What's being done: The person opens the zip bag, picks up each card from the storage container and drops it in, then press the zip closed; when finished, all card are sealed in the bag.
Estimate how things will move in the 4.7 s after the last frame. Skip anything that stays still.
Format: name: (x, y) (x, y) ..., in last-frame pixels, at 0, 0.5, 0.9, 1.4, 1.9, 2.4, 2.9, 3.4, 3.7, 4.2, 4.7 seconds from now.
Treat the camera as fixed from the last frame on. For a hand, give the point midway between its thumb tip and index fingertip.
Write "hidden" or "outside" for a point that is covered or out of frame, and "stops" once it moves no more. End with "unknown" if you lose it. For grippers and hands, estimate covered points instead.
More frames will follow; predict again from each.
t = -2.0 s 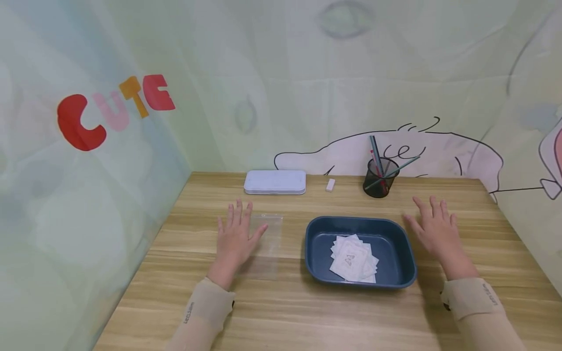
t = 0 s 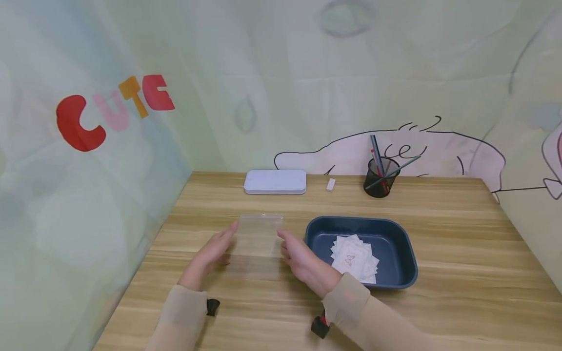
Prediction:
clear plastic zip bag: (256, 247) (255, 247) (253, 246) (251, 248) (255, 235) (279, 239) (296, 241) (301, 238) (301, 236) (293, 226) (301, 234)
left hand: (224, 226) (223, 229) (223, 231) (226, 235) (230, 224) (253, 228) (271, 229) (274, 223) (273, 216) (297, 236) (295, 239)
right hand: (269, 234) (270, 235) (266, 239) (257, 243) (265, 237) (298, 217) (320, 223) (323, 225) (324, 224) (309, 235) (299, 245)

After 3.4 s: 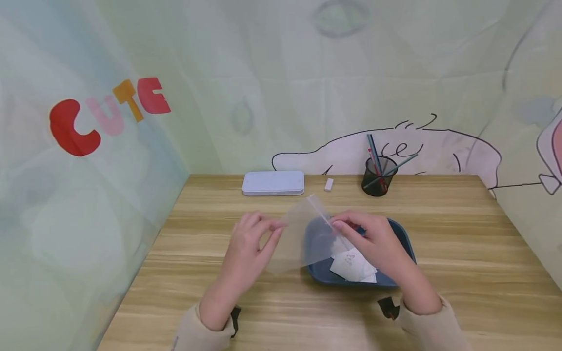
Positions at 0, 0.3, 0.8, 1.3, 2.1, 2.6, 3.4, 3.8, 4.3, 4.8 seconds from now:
clear plastic zip bag: (300, 239) (301, 237) (293, 227) (301, 235) (301, 242) (295, 236) (292, 234) (297, 235) (289, 243) (288, 244)
left hand: (274, 225) (272, 218) (296, 238) (295, 240) (296, 247) (293, 248) (305, 255) (309, 246) (306, 242) (296, 241)
right hand: (322, 225) (323, 225) (308, 235) (299, 246) (297, 244) (301, 235) (299, 237) (299, 238) (291, 249) (319, 226)

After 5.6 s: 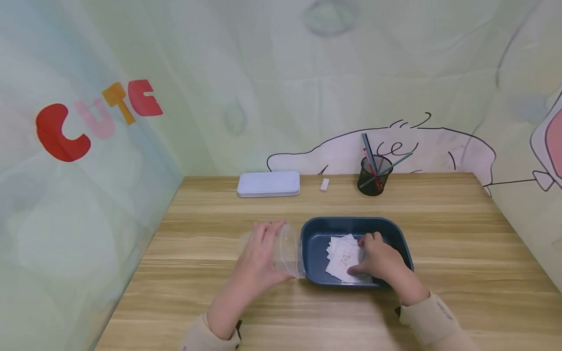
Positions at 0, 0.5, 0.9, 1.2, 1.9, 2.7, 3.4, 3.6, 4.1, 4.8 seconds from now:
white butterfly card: (344, 259) (346, 260) (345, 259) (344, 260) (331, 224) (311, 244) (292, 249) (286, 251) (274, 257) hidden
left hand: (280, 247) (282, 249) (281, 249) (281, 249) (278, 244) (281, 240) (289, 244) (291, 245) (304, 250) (288, 245)
right hand: (342, 257) (344, 255) (348, 248) (351, 252) (344, 234) (326, 250) (299, 255) (292, 258) (289, 265) (310, 243)

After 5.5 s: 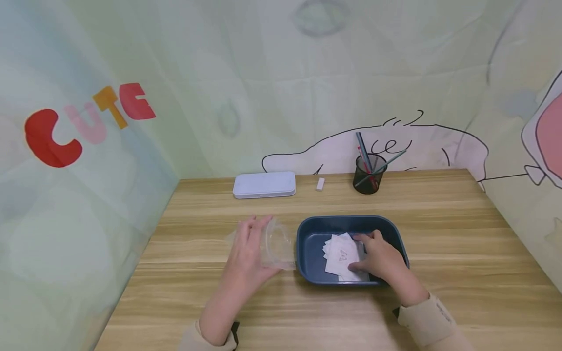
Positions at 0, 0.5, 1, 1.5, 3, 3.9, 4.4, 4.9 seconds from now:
white butterfly card: (342, 255) (342, 254) (343, 253) (341, 256) (322, 222) (304, 232) (295, 237) (282, 248)
right hand: (340, 251) (341, 251) (340, 250) (345, 242) (344, 225) (317, 234) (309, 236) (294, 247)

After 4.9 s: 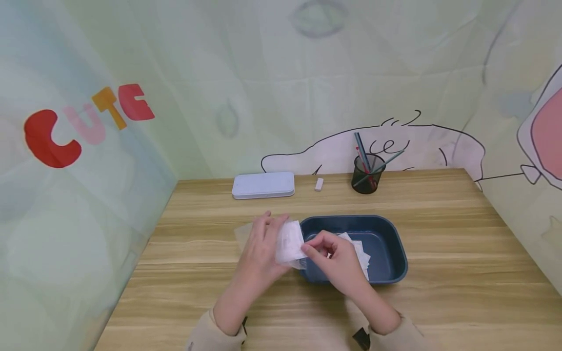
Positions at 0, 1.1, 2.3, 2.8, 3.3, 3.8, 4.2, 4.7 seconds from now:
white butterfly card: (284, 243) (271, 247) hidden hidden hidden hidden hidden hidden
right hand: (293, 246) (282, 251) (335, 252) (333, 252) (333, 253) (337, 250) (342, 236) (338, 236)

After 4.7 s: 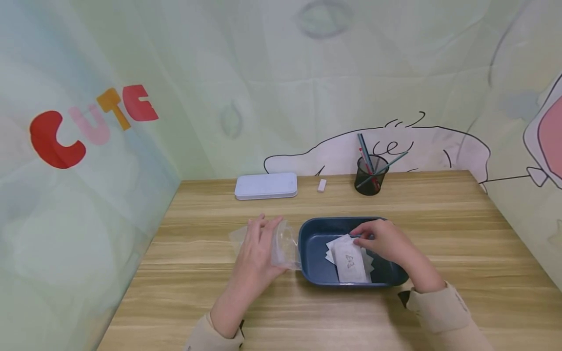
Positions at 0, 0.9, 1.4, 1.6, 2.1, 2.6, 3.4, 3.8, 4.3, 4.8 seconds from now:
white butterfly card: (350, 261) (337, 234) (331, 222) (326, 221) (308, 235) (303, 235) (288, 240) (283, 241) stops
right hand: (341, 237) (344, 230) (346, 226) (342, 228) (324, 240) (318, 242) (296, 252) (288, 253) (323, 244) (334, 251)

